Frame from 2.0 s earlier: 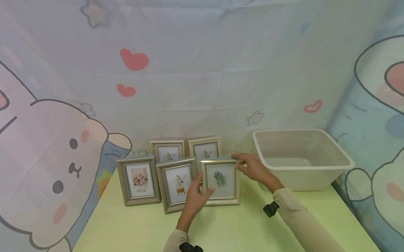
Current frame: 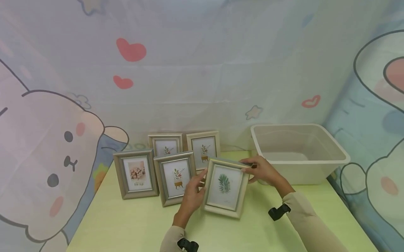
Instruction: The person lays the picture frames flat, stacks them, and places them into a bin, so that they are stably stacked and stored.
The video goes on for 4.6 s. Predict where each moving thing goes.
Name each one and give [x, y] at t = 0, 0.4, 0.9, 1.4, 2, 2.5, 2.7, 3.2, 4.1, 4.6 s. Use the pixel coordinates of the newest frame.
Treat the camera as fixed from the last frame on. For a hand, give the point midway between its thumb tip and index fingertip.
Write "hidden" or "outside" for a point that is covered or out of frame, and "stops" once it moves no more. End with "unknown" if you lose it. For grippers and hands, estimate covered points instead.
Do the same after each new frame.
gold picture frame with green leaf print: [225, 188] [227, 191] [226, 199] [226, 203] [225, 205] [228, 202] [228, 202] [230, 207] [228, 216] [227, 223]
left hand: [205, 176] [206, 181] [206, 184] [208, 186] [209, 184] [205, 184] [203, 182] [202, 186] [200, 193] [200, 199]
right hand: [237, 164] [241, 170] [241, 178] [237, 178] [238, 180] [246, 181] [247, 182] [251, 187] [249, 202] [247, 211]

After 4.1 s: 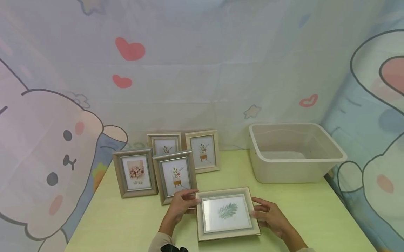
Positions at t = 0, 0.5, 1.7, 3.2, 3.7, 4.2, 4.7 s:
gold picture frame with green leaf print: [226, 213] [226, 220] stops
left hand: [198, 191] [199, 198] [197, 199] [159, 192] [162, 189] stops
right hand: [247, 200] [246, 209] [243, 211] [206, 163] [188, 155] [181, 153] [181, 152]

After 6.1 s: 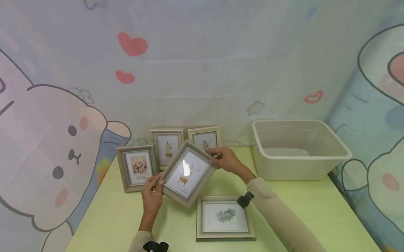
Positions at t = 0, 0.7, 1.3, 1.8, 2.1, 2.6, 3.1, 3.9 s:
grey picture frame with potted plant print: [187, 173] [195, 185] [201, 190] [207, 191] [209, 191] [217, 198] [223, 207] [224, 212]
left hand: [164, 174] [170, 175] [176, 173] [185, 176] [187, 176] [190, 180] [196, 187] [200, 192]
right hand: [206, 155] [211, 162] [220, 169] [228, 174] [231, 175] [238, 186] [244, 195] [245, 202]

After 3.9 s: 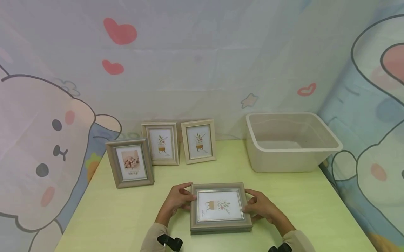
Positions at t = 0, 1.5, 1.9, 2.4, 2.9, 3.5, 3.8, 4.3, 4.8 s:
left hand: [194, 187] [168, 186] [147, 183] [131, 183] [123, 179] [122, 176] stops
right hand: [239, 195] [228, 166] [206, 158] [178, 152] [162, 147] [151, 143] [148, 142] [142, 142] [140, 143]

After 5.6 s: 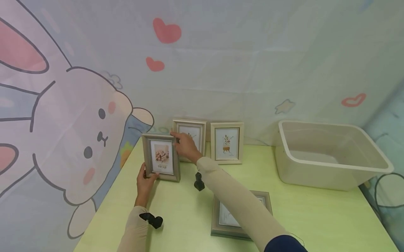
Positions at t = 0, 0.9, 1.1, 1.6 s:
grey picture frame with pink flower print: [161, 157] [169, 161] [170, 161] [177, 165]
left hand: [153, 165] [155, 158] [156, 158] [161, 159]
right hand: [172, 137] [183, 140] [184, 140] [194, 143]

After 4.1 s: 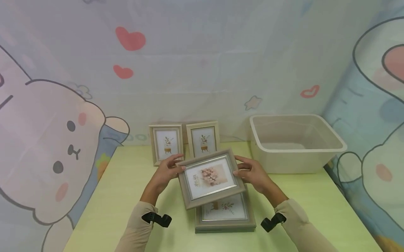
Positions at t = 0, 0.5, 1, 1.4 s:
grey picture frame with pink flower print: [210, 178] [215, 180] [217, 184] [218, 189]
left hand: [185, 159] [187, 161] [189, 167] [190, 171]
right hand: [231, 162] [237, 167] [239, 172] [239, 177]

